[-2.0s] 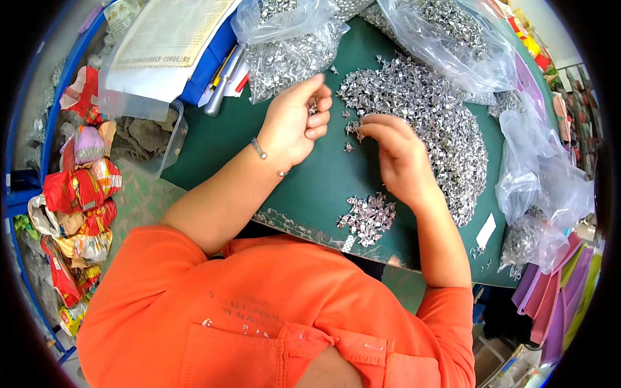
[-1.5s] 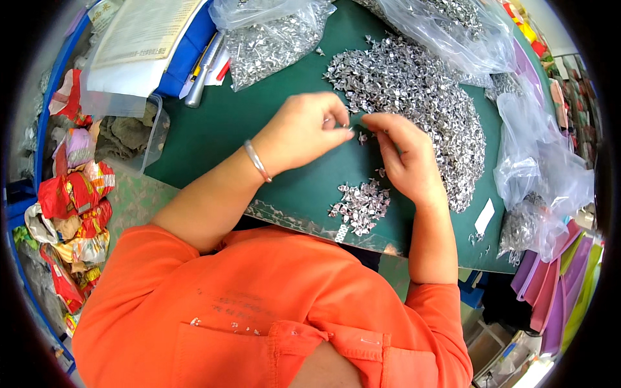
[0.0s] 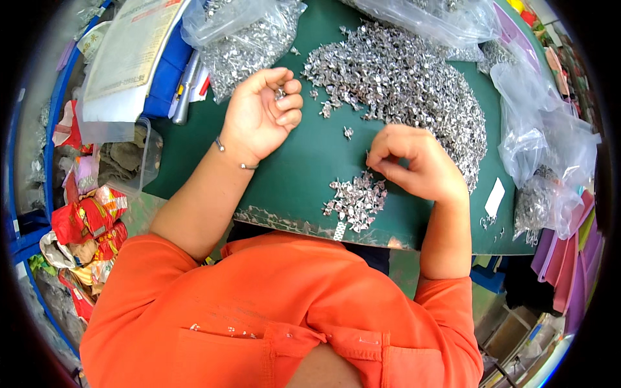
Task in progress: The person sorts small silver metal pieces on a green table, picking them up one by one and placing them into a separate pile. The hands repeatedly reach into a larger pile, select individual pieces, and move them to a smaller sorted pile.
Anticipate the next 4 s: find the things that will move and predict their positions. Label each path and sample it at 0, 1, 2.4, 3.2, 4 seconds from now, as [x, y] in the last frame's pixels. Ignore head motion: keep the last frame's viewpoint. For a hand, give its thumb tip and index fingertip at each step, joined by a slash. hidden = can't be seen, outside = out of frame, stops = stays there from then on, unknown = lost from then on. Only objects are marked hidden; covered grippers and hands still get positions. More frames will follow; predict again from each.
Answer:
handful of small silver metal pieces: [279, 94] [282, 93] [285, 93] [287, 97] [297, 117]
left hand: [279, 68]/[288, 74] [280, 68]/[289, 73] [285, 70]/[293, 78] [287, 76]/[296, 83] [305, 97]/[319, 107]
right hand: [378, 162]/[373, 155] [374, 144]/[361, 128] [361, 152]/[360, 142] [384, 147]/[383, 141] [381, 159]/[387, 149]

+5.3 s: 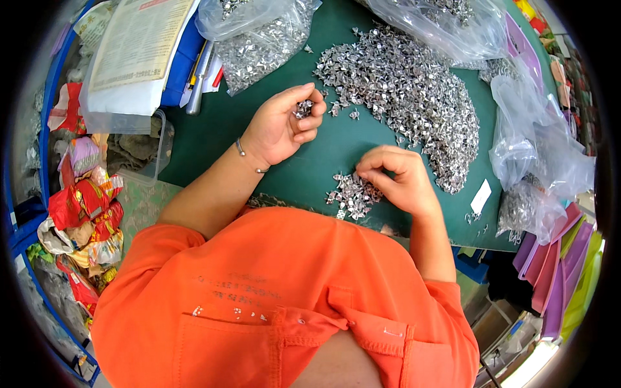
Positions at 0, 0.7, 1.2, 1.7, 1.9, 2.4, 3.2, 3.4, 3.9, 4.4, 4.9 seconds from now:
handful of small silver metal pieces: [304, 109] [304, 107] [305, 104] [303, 105] [302, 105] [302, 107] [289, 108] [291, 107] [291, 105] [291, 104] [318, 138]
small silver metal piece: hidden hidden [363, 142] [361, 150] [359, 153] hidden hidden hidden hidden hidden hidden
small silver metal piece: hidden hidden [365, 126] [365, 126] [365, 126] [365, 126] [355, 130] [352, 132] stops
left hand: [306, 83]/[318, 98] [304, 80]/[318, 95] [303, 78]/[319, 92] [302, 79]/[316, 92] [302, 78]/[316, 92] [301, 80]/[316, 94] [289, 74]/[295, 95] [291, 75]/[297, 94] [289, 73]/[298, 91] [289, 73]/[299, 90] [324, 103]/[347, 128]
right hand: [366, 176]/[361, 166] [363, 163]/[359, 159] [385, 130]/[378, 119] [368, 160]/[366, 155] [369, 163]/[366, 157] [386, 137]/[383, 129] [354, 131]/[334, 110] [377, 139]/[361, 121] [375, 147]/[372, 141] [376, 152]/[376, 145] [366, 148]/[367, 140]

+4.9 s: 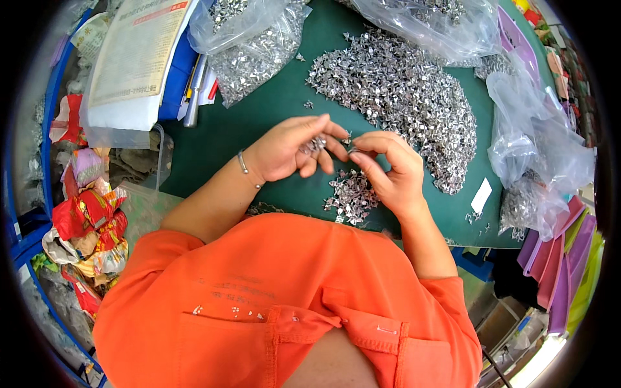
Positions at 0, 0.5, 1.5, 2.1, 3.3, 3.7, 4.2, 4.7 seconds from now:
handful of small silver metal pieces: [313, 145] [305, 133] [303, 132] [317, 143] [302, 135] [320, 167] [302, 140] [300, 133]
small silver metal piece: hidden [365, 135] [370, 147] [357, 143] hidden hidden hidden hidden
left hand: [318, 110]/[342, 134] [312, 105]/[323, 127] [310, 105]/[321, 125] [322, 111]/[341, 136] [310, 107]/[322, 130] [328, 135]/[337, 164] [310, 111]/[319, 136] [304, 103]/[317, 126]
right hand: [361, 153]/[361, 145] [388, 134]/[386, 129] [376, 155]/[375, 152] [364, 149]/[365, 143] [365, 163]/[364, 159] [359, 172]/[354, 161] [391, 156]/[382, 131] [392, 158]/[386, 150]

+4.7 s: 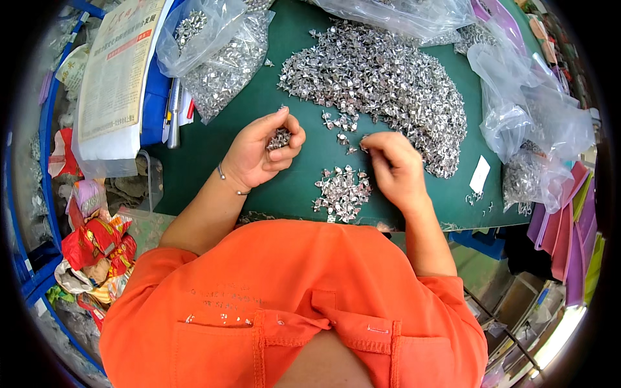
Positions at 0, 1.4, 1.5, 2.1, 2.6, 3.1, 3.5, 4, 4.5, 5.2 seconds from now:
small silver metal piece: [365, 141] [372, 150] [376, 152] [369, 184] hidden hidden hidden hidden hidden hidden
small silver metal piece: hidden hidden hidden hidden hidden [381, 152] [382, 151] [371, 160] [356, 154] hidden
right hand: [378, 149]/[369, 141] [380, 143]/[382, 140] [384, 147]/[386, 145] [376, 173]/[376, 168] [368, 168]/[367, 165] [393, 150]/[394, 147] [392, 152]/[392, 145] [380, 165]/[379, 161] [368, 162]/[363, 159] [374, 155]/[374, 149]

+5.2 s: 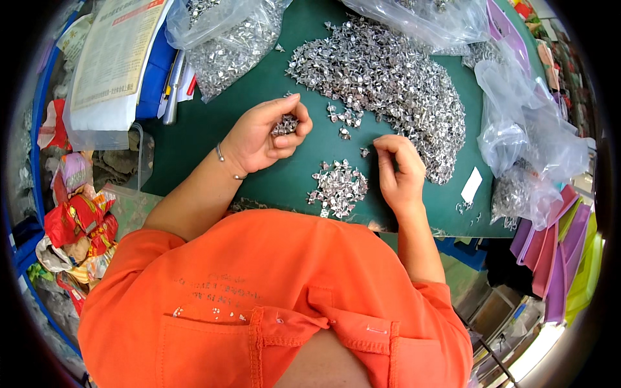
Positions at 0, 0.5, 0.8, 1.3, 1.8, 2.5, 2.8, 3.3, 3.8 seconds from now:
small silver metal piece: [365, 152] [365, 152] [357, 164] hidden hidden hidden hidden hidden hidden
small silver metal piece: [345, 136] [345, 136] [345, 136] [345, 136] [345, 136] [345, 136] [345, 136] [342, 139] [354, 147]
right hand: [372, 154]/[374, 147] [387, 149]/[387, 143] [361, 169]/[361, 160] [366, 153]/[363, 148] [371, 152]/[370, 148] [392, 141]/[388, 133] [371, 144]/[373, 139] [350, 142]/[348, 137] [378, 142]/[377, 137]

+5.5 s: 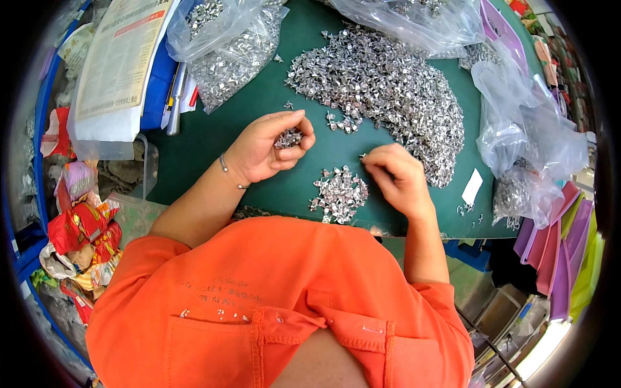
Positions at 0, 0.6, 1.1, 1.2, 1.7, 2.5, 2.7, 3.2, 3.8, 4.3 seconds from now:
small silver metal piece: hidden hidden [356, 150] [369, 157] [358, 173] hidden hidden hidden hidden hidden
small silver metal piece: hidden hidden hidden [355, 148] [355, 148] [355, 148] [356, 149] [356, 161] hidden hidden
right hand: [375, 162]/[372, 157] [367, 151]/[350, 138] [370, 154]/[367, 149] [381, 156]/[380, 151] [369, 165]/[368, 160] [367, 163]/[369, 157] [361, 156]/[366, 150] [386, 153]/[387, 146] [350, 150]/[348, 145] [376, 149]/[376, 142]

